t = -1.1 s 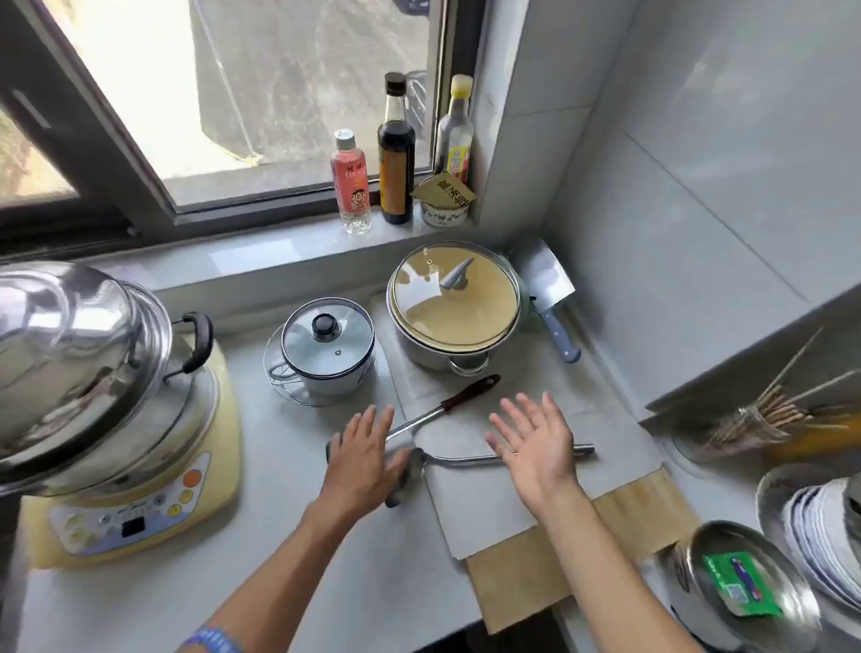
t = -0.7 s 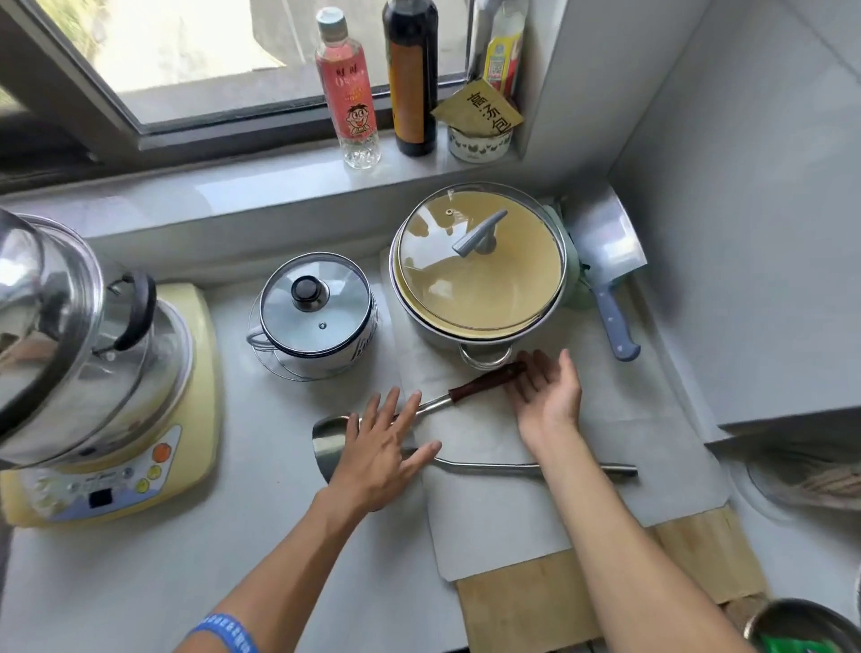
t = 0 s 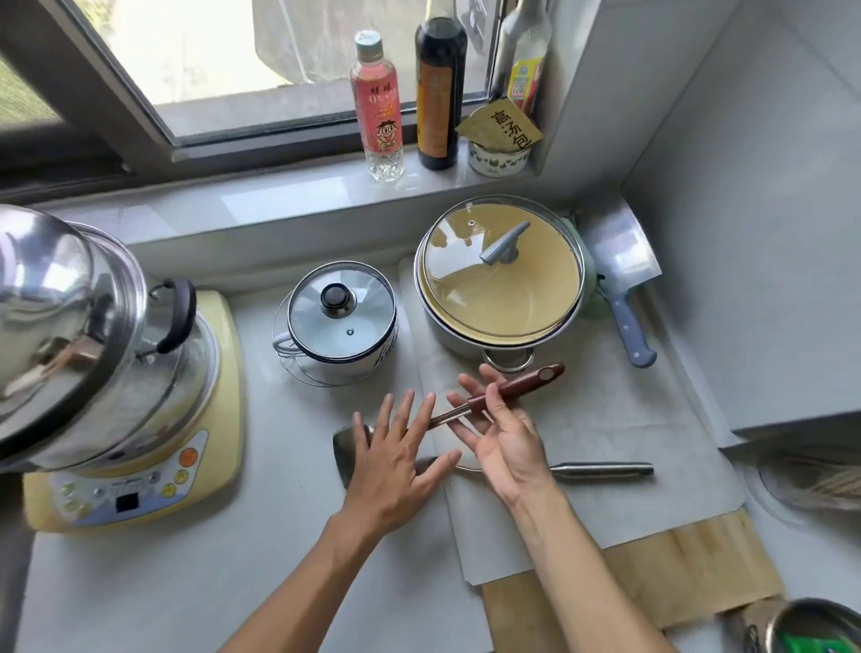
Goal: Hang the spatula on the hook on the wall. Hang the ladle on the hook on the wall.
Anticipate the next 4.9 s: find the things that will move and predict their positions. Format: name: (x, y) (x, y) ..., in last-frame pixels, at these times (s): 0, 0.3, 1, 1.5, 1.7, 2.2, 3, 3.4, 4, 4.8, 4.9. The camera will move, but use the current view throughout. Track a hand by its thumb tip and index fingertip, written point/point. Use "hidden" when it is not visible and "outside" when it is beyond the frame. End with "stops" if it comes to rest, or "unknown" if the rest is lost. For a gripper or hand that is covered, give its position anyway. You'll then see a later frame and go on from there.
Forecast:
spatula with dark red handle: (447, 416) (531, 327) outside outside outside outside outside stops
stainless steel ladle: (554, 471) (554, 471) (554, 471) (554, 471) (554, 471) (554, 471) (554, 471) (519, 461) (550, 430) outside outside
left hand: (458, 452)/(435, 391) (526, 402)/(492, 309) outside outside outside outside (504, 516)/(484, 447) (484, 518)/(474, 445) (491, 470)/(522, 403) outside outside
right hand: (492, 385)/(483, 367) (603, 270)/(582, 244) outside outside outside outside (699, 465)/(692, 462) (571, 436)/(560, 428) (600, 375)/(581, 358) unknown

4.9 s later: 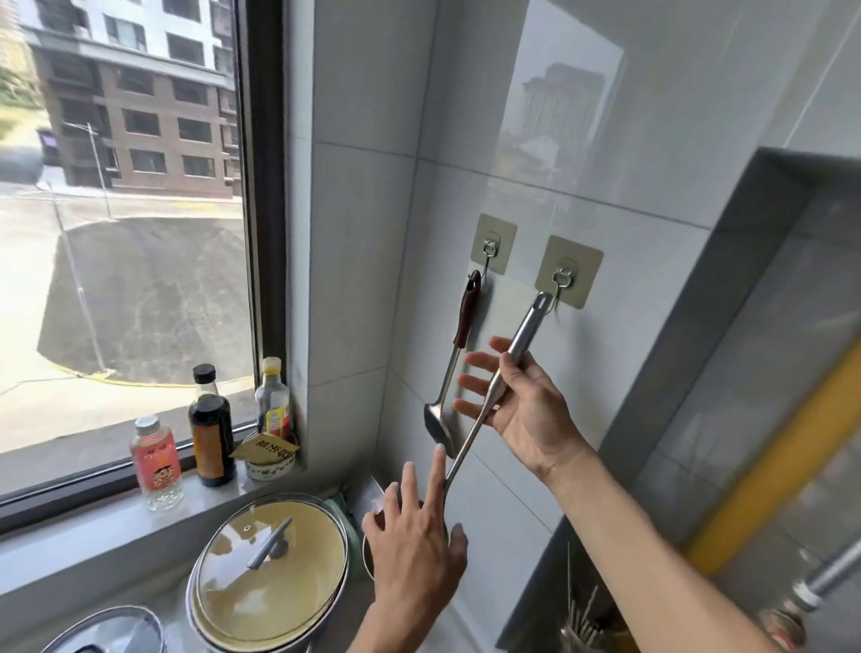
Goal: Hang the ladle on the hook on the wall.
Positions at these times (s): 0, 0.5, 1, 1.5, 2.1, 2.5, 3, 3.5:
stainless steel ladle: (480, 419) (481, 428) (509, 424) (510, 410) stops
left hand: (461, 519)/(434, 447) (469, 524)/(441, 453) (518, 529)/(469, 459) (518, 526)/(470, 453) (429, 464)/(444, 393) (437, 456)/(454, 384) (438, 448)/(453, 384) (439, 447)/(457, 383)
right hand: (500, 355)/(486, 342) (499, 366)/(486, 358) (498, 409)/(485, 412) (510, 437)/(515, 417) (496, 484)/(491, 439) (500, 487)/(494, 448) (499, 490)/(485, 448) (503, 493)/(485, 453)

